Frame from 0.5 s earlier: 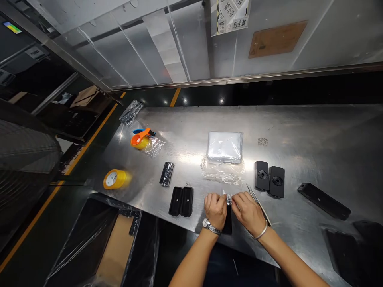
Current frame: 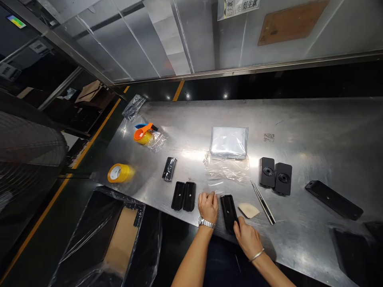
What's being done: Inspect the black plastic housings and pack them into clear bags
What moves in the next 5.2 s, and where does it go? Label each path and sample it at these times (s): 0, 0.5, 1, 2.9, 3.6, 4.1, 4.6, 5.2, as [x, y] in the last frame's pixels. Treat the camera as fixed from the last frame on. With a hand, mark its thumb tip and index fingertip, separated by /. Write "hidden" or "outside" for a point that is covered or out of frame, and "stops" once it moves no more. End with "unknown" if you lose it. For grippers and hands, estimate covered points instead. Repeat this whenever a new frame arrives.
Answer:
long black plastic housing: [229, 214] [236, 223] [232, 216] [228, 211] [228, 211] [226, 210] [226, 210] [231, 220]
clear plastic bag: [215, 199] [223, 210] [220, 210] [218, 206] [216, 195] [217, 198] [221, 203] [228, 212]
left hand: [214, 195]/[216, 191] [221, 201]/[224, 197] [219, 202]/[222, 197] [214, 196]/[212, 195] [215, 195]/[217, 197] [212, 194]/[211, 194] unknown
right hand: [236, 221]/[236, 225] [245, 230]/[243, 226] [241, 224]/[239, 220] [238, 217]/[235, 214] [235, 216]/[234, 213] [234, 215]/[232, 212] [235, 216]/[231, 211] [245, 226]/[240, 216]

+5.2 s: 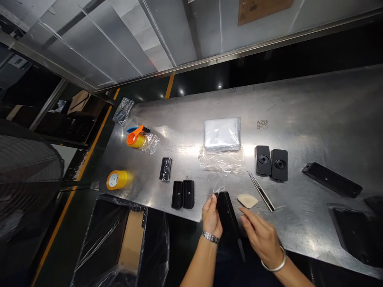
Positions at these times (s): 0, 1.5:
long black plastic housing: [226, 214] [254, 272]
clear plastic bag: [224, 206] [255, 257]
left hand: [217, 193]/[221, 196] [240, 263]/[247, 266]
right hand: [242, 217]/[237, 209] outside

